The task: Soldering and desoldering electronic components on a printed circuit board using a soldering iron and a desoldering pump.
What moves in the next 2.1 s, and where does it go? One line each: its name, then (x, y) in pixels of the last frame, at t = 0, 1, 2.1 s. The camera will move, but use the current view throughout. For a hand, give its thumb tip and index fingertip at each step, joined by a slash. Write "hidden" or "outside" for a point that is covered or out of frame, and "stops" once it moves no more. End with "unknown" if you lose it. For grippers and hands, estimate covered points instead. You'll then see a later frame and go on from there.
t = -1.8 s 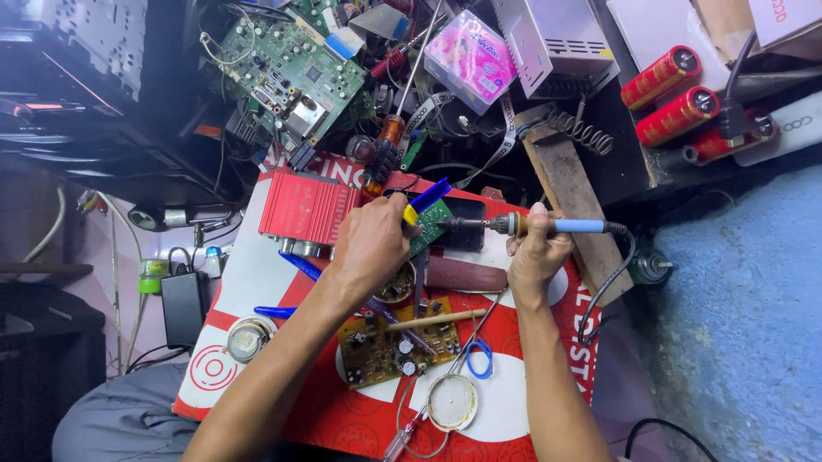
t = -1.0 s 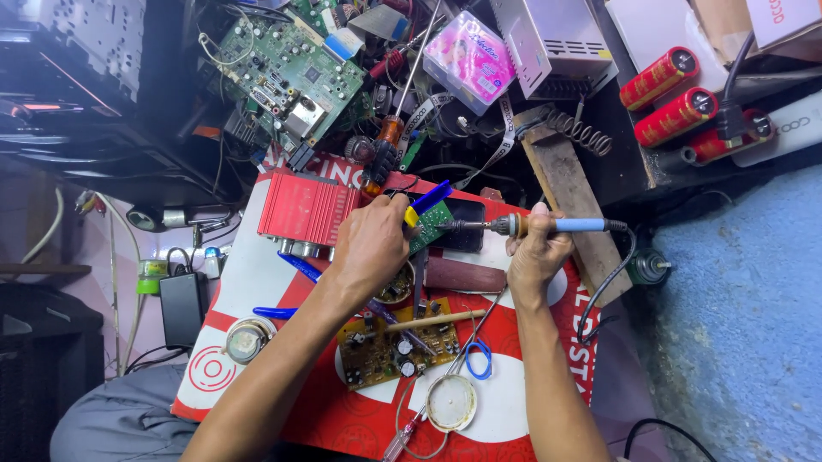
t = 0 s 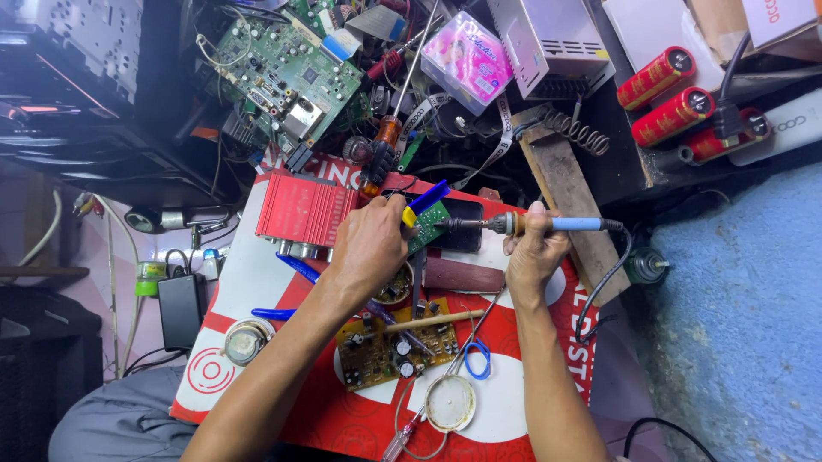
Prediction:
blue and yellow desoldering pump: (410, 214) (409, 215) (383, 170)
left hand: (410, 228)/(398, 220) (414, 231)/(398, 220) (416, 181)/(407, 169)

